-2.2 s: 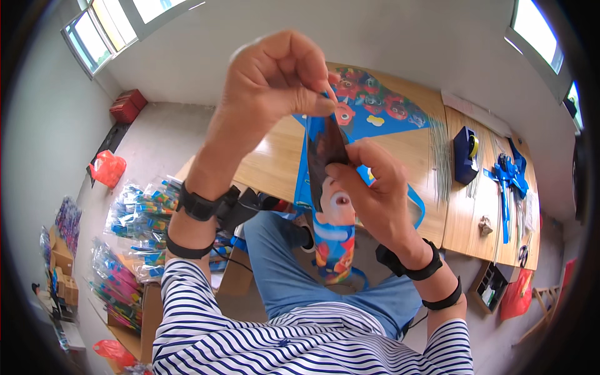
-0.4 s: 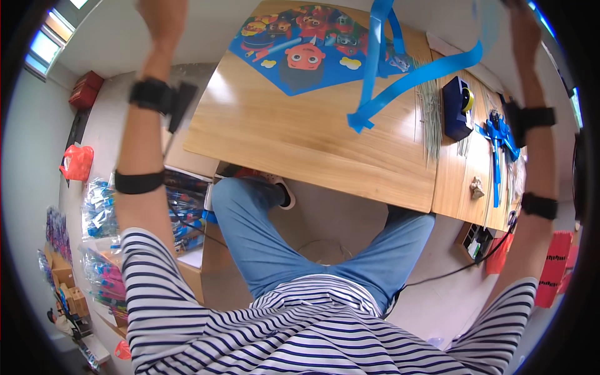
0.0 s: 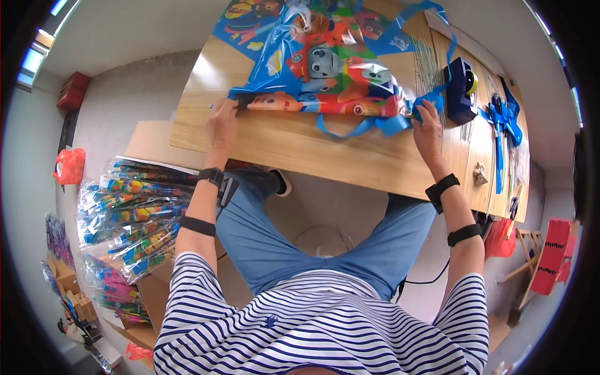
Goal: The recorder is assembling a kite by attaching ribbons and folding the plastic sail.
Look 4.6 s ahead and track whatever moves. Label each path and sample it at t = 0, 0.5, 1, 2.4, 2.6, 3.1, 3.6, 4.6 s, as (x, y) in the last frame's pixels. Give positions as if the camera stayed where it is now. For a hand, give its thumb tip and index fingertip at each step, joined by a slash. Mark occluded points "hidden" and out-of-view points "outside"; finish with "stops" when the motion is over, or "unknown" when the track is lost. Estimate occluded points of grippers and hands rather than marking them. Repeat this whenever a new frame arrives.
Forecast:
blue cartoon-print kite with ribbon tails: (321, 67) (308, 74) (281, 64) (353, 23) (350, 78) (338, 121) (322, 88) (340, 117)
left hand: (232, 107)/(235, 103) (206, 106)/(208, 104) (124, 75)/(127, 74) (222, 64)/(224, 62) (248, 112)/(251, 111) (246, 126)/(249, 126) (234, 99)/(236, 98) (250, 142)/(252, 140)
right hand: (415, 119)/(418, 106) (443, 121)/(443, 117) (383, 150)/(368, 126) (417, 57)/(417, 58) (412, 126)/(414, 127) (343, 183)/(345, 183) (322, 98)/(317, 95) (320, 161)/(318, 149)

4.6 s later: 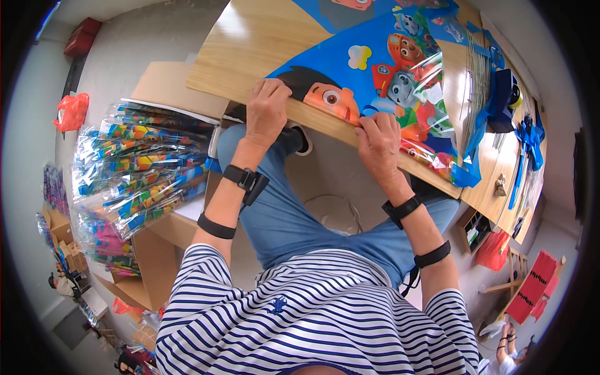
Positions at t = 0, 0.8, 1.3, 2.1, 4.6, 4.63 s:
blue cartoon-print kite with ribbon tails: (392, 90) (392, 88) (394, 89) (357, 56) (366, 56) (367, 57)
left hand: (285, 95)/(287, 93) (305, 134)/(302, 92) (320, 102)/(320, 71) (288, 84)/(279, 55) (377, 111)/(382, 80) (377, 112)/(383, 81)
right hand: (359, 131)/(360, 118) (325, 145)/(333, 108) (314, 144)/(329, 106) (314, 126)/(337, 98) (442, 126)/(446, 125) (449, 126)/(451, 127)

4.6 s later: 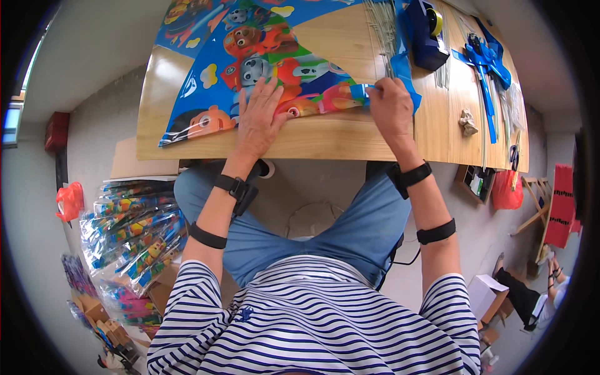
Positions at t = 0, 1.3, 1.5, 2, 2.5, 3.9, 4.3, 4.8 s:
blue cartoon-print kite with ribbon tails: (253, 73) (257, 72) (257, 72) (260, 67) stops
left hand: (288, 116)/(280, 85) (294, 110)/(298, 103) (291, 105)/(294, 101) (296, 112)/(291, 111) (296, 114)/(294, 111) (300, 113)/(293, 109) (283, 106)/(283, 98) (233, 139)/(209, 110)
right hand: (368, 92)/(373, 91) (364, 90)/(368, 96) (365, 85)/(368, 92) (362, 109)/(369, 109) (364, 103)/(367, 107) (382, 116)/(392, 110) (292, 138)/(297, 99) (295, 139)/(296, 105)

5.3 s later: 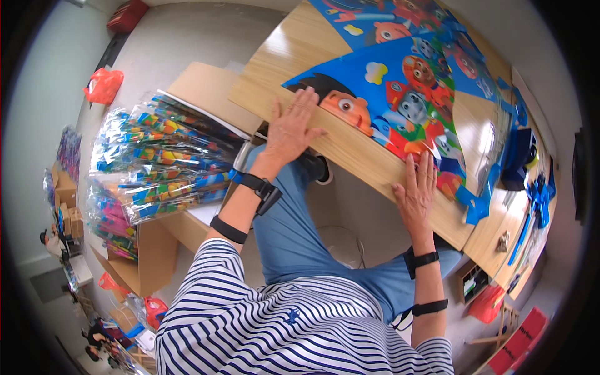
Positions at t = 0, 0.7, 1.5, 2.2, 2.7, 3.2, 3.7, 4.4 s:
left hand: (321, 129)/(315, 94) (311, 109)/(294, 83) (326, 109)/(312, 72) (335, 117)/(315, 79) (339, 74)/(332, 65) (345, 74)/(339, 67) stops
right hand: (396, 183)/(412, 154) (392, 182)/(411, 155) (387, 183)/(416, 158) (330, 148)/(349, 107) (317, 150)/(338, 109) (315, 150)/(336, 109) unknown

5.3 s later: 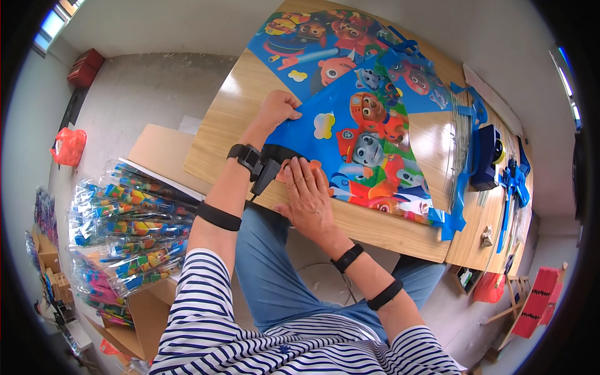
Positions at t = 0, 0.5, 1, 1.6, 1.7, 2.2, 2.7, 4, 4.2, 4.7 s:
left hand: (299, 118)/(298, 110) (298, 118)/(298, 108) (317, 106)/(314, 96) (316, 108)/(315, 100) (318, 108)/(315, 101) (310, 109)/(301, 103) (309, 111)/(302, 103) (293, 167)/(285, 135) (290, 166)/(280, 136) (289, 168)/(279, 134)
right hand: (276, 207)/(291, 166) (278, 208)/(290, 168) (276, 209)/(290, 170) (275, 210)/(290, 170) (275, 210)/(289, 170) (274, 210)/(283, 173) (275, 211)/(282, 173) (283, 201)/(292, 167) (278, 203)/(292, 166) (284, 200)/(313, 162)

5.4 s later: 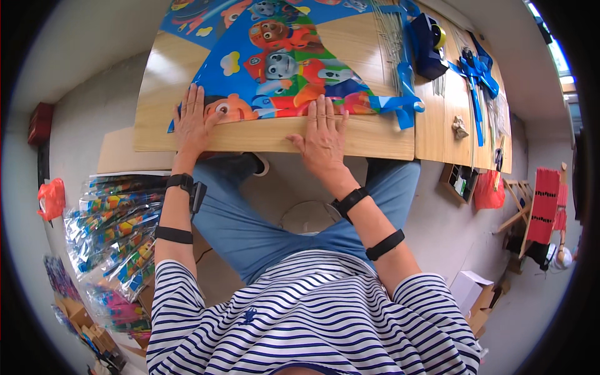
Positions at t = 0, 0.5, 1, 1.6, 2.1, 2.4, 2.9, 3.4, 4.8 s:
left hand: (219, 112)/(199, 87) (215, 112)/(196, 88) (339, 133)/(339, 101) unknown
right hand: (289, 136)/(315, 102) (329, 129)/(357, 106) (330, 130)/(352, 105) (388, 128)/(397, 129) (401, 79)/(397, 81) (491, 78)/(488, 73) outside (271, 86)/(273, 76) (363, 105)/(366, 102)

